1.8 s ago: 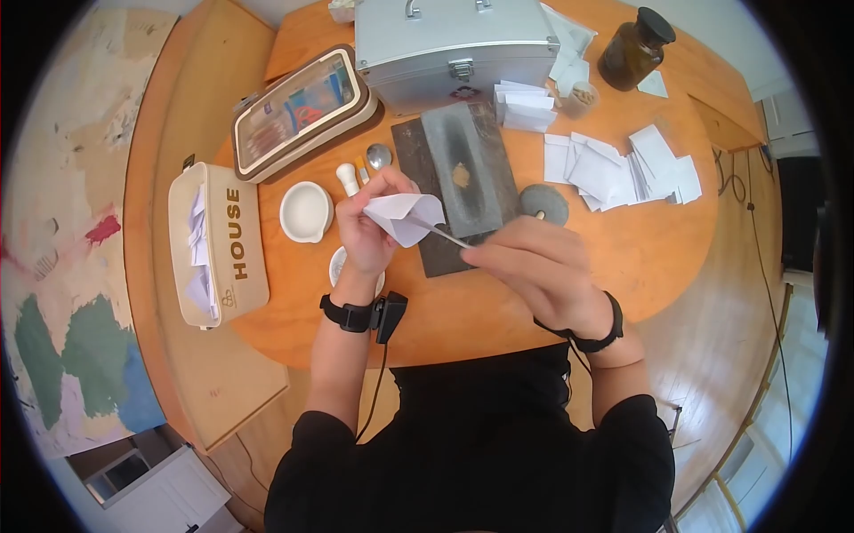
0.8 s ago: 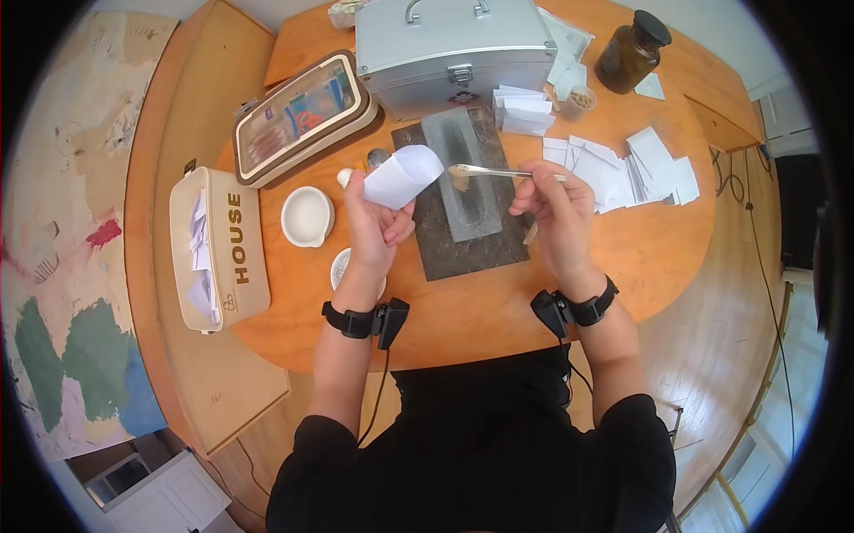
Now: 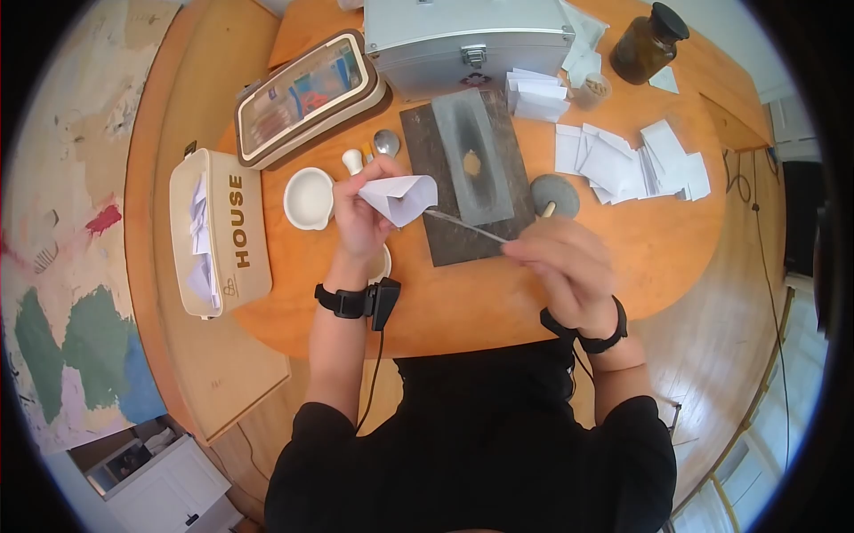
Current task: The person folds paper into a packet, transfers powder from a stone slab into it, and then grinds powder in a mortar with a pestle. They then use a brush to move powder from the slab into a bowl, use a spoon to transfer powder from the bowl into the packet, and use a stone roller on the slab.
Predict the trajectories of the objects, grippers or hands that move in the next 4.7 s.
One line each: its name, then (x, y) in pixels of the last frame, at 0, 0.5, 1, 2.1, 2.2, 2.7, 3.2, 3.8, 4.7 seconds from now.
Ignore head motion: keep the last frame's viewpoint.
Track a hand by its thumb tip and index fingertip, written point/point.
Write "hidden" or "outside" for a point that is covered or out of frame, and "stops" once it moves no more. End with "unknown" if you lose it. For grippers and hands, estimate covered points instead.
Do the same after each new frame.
white paper packet: (399, 197) (440, 198) (410, 153) (433, 196) (436, 194) (390, 197) (417, 175) (460, 144) (345, 200)
thin metal spatula: (472, 228) (469, 204) (513, 158) (455, 207) (462, 196) (517, 160) (507, 177) (510, 178) (636, 108)
left hand: (357, 168)/(396, 187) (390, 166)/(432, 189) (359, 148)/(410, 159) (381, 165)/(425, 186) (384, 164)/(427, 184) (345, 169)/(392, 185) (366, 159)/(406, 169) (472, 159)/(445, 141) (313, 190)/(364, 191)
right hand: (528, 250)/(511, 238) (488, 211)/(471, 204) (554, 161)/(529, 157) (481, 217)/(465, 202) (486, 206)/(467, 197) (566, 164)/(539, 158) (540, 192)/(525, 182) (549, 195)/(535, 184) (655, 135)/(650, 124)

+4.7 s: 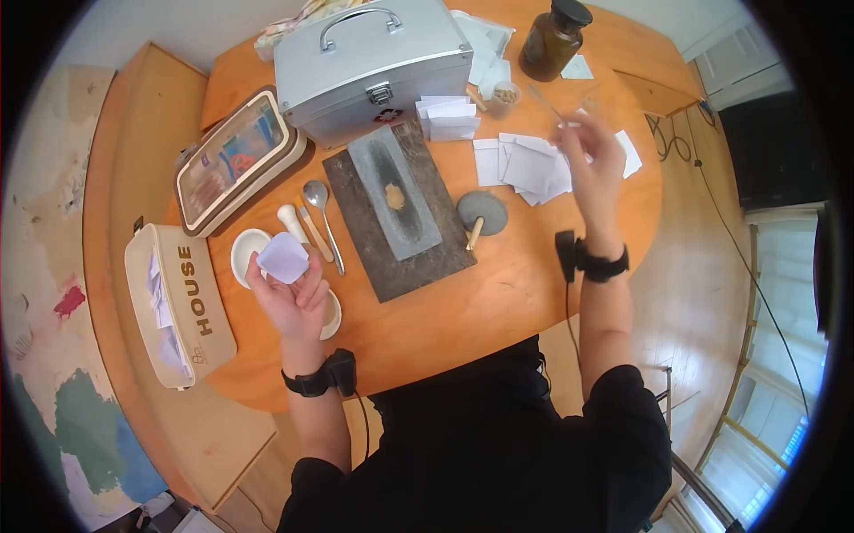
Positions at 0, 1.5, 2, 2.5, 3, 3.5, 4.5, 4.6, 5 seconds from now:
white paper packet: (283, 257) (243, 327) (250, 309) (337, 247) (385, 200) (375, 193) (356, 206) (359, 206) (371, 199)
thin metal spatula: (548, 105) (520, 86) stops
small wooden-handled brush: (314, 231) (299, 239) (294, 247) (365, 268) (432, 196) (427, 192) (410, 212) (405, 217) (415, 211)
left hand: (253, 253)/(298, 246) (222, 327)/(245, 317) (225, 306)/(250, 298) (289, 227)/(332, 229) (354, 202)/(369, 194) (359, 199)/(367, 192) (309, 191)/(355, 190) (309, 190)/(356, 191) (320, 188)/(356, 189)
right hand: (567, 128)/(561, 118) (318, 253)/(324, 245) (323, 258)/(325, 246) (416, 268)/(404, 257) (431, 202)/(418, 197) (429, 194)/(418, 192) (422, 225)/(409, 208) (416, 231)/(402, 216) (417, 214)/(401, 205)

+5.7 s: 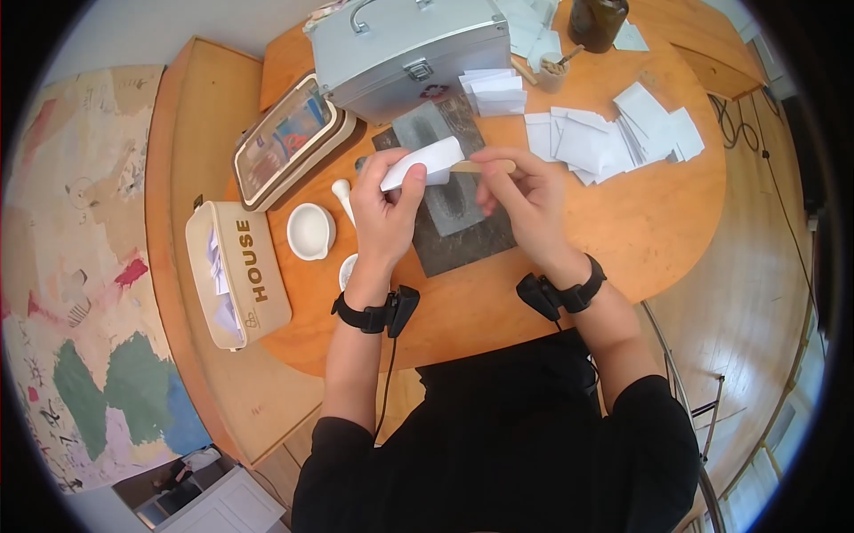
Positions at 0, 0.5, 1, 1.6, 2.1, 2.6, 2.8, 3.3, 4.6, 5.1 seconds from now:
white paper packet: (423, 163) (423, 163) (361, 179) (438, 170) (433, 172) (430, 172) (432, 174) (382, 159) (431, 273) (437, 292)
small wooden-handled brush: (467, 167) (465, 168) (485, 180) (490, 176) (487, 178) (484, 170) (484, 171) (518, 178) hidden hidden
left hand: (422, 166)/(415, 160) (417, 167)/(417, 153) (319, 172)/(365, 159) (443, 180)/(432, 154) (433, 179)/(427, 154) (436, 178)/(429, 157) (431, 177)/(426, 158) (342, 167)/(382, 159) (384, 257)/(430, 286) (420, 284)/(413, 293)
right hand: (486, 169)/(471, 161) (481, 165)/(464, 158) (521, 185)/(505, 174) (509, 177)/(504, 172) (499, 176)/(496, 169) (487, 171)/(487, 167) (486, 170)/(487, 165) (537, 188)/(538, 183) (414, 292)/(432, 281) (428, 258)/(451, 281)

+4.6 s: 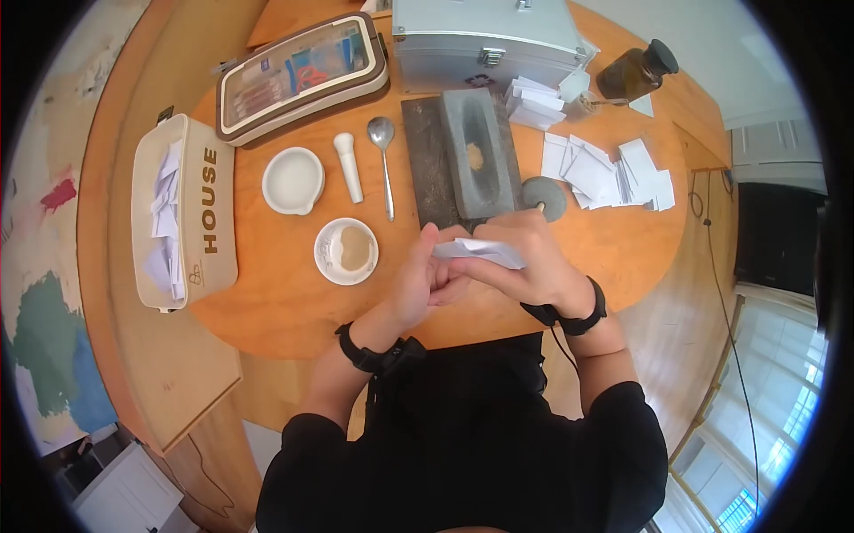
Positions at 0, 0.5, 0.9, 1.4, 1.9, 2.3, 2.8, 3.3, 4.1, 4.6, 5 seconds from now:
white paper packet: (478, 252) (481, 272) (476, 267) (478, 298) (489, 313) (497, 322) (528, 275) (646, 179) hidden hidden hidden
white paper packet: hidden hidden hidden hidden hidden hidden hidden hidden (176, 190) (295, 228) (449, 253)
left hand: (425, 224)/(463, 266) (457, 261)/(440, 271) (458, 255)/(450, 259) (478, 286)/(477, 282) (472, 308)/(472, 307) (477, 314)/(472, 315) (429, 275)/(428, 273) (249, 240)/(256, 248) (166, 199)/(163, 203) (243, 233)/(241, 242) (431, 235)/(420, 243)
right hand: (465, 268)/(478, 260) (507, 233)/(496, 264) (505, 260)/(506, 272) (493, 285)/(510, 280) (506, 309)/(525, 301) (511, 321)/(531, 306) (564, 256)/(571, 255) (615, 137)/(619, 154) (612, 173)/(626, 195) (525, 196)/(539, 200) (476, 231)/(497, 222)

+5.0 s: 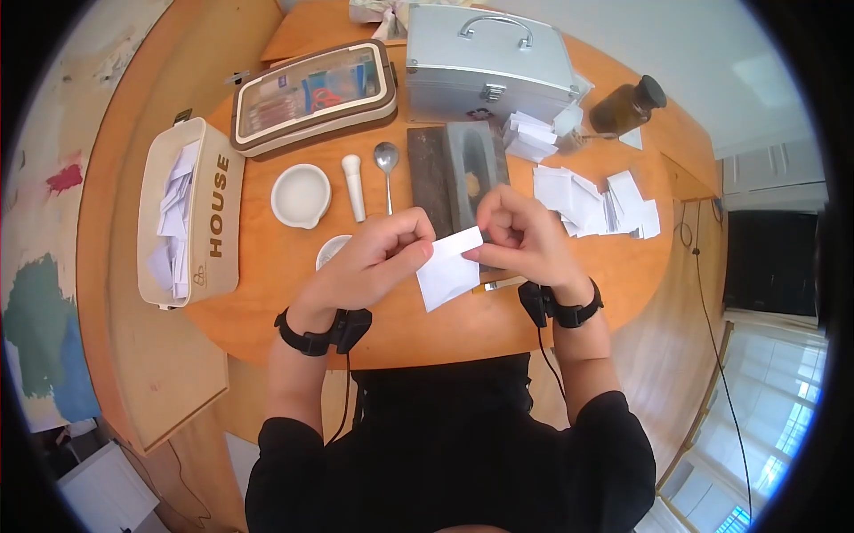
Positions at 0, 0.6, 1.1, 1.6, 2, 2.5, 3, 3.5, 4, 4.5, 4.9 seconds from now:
thin metal spatula: (595, 136) (595, 136) (595, 136) (595, 136) (595, 136) (595, 136) (593, 131) (490, 247) (483, 212) (494, 197) (503, 179)
white paper packet: (448, 268) (447, 242) (443, 259) (436, 267) (456, 251) (357, 238) (371, 229) (408, 221) (441, 211) (434, 188) (438, 177)
left hand: (433, 250)/(423, 258) (460, 254)/(467, 234) (456, 276)/(460, 257) (445, 288)/(434, 241) (408, 265)/(429, 248) (319, 198)/(360, 229) (336, 184)/(373, 219) (365, 171)/(402, 209) (390, 176)/(419, 202) (393, 168)/(440, 187) (401, 160)/(446, 182)
right hand: (473, 250)/(492, 242) (488, 216)/(498, 221) (468, 258)/(471, 249) (477, 285)/(480, 276) (474, 273)/(485, 265) (601, 172)/(605, 184) (607, 126)/(609, 131) (520, 266)/(550, 263) (497, 206)/(499, 237) (524, 182)/(515, 225) (536, 169)/(529, 207)

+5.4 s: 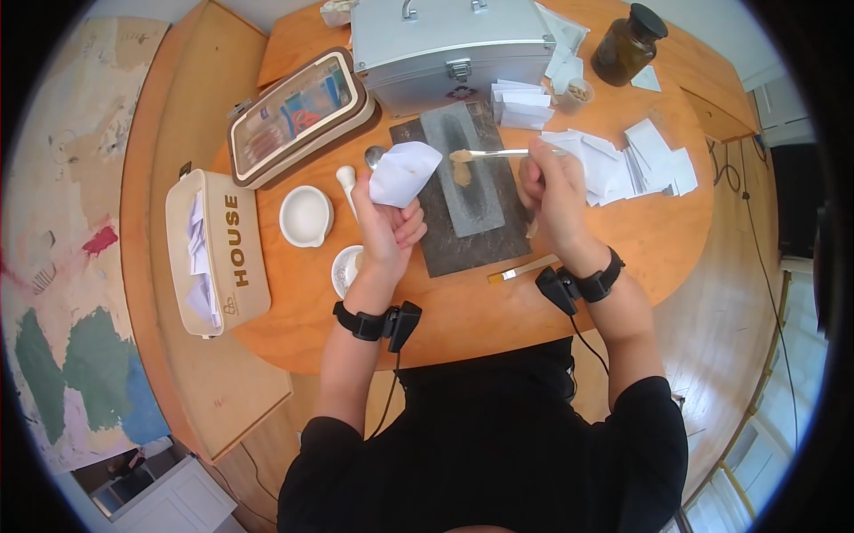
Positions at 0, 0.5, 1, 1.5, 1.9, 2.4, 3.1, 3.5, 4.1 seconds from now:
thin metal spatula: (504, 153) (492, 170) (451, 237) (466, 205) (475, 194) (497, 163) (494, 180) (446, 255) (395, 215)
white paper packet: (403, 173) (395, 182) (410, 229) (432, 210) (422, 197) (413, 176) (381, 228) (384, 223) (366, 207)
left hand: (361, 169)/(414, 178) (356, 175)/(404, 182) (361, 195)/(401, 211) (379, 186)/(414, 200) (370, 179)/(413, 196) (368, 170)/(420, 175) (343, 195)/(384, 212) (343, 179)/(397, 212) (323, 164)/(391, 202)
right hand: (536, 137)/(537, 180) (510, 174)/(527, 189) (462, 255)/(489, 252) (479, 195)/(486, 232) (500, 175)/(502, 221) (532, 145)/(533, 193) (514, 193)/(533, 202) (463, 275)/(487, 265) (411, 233)/(441, 223)

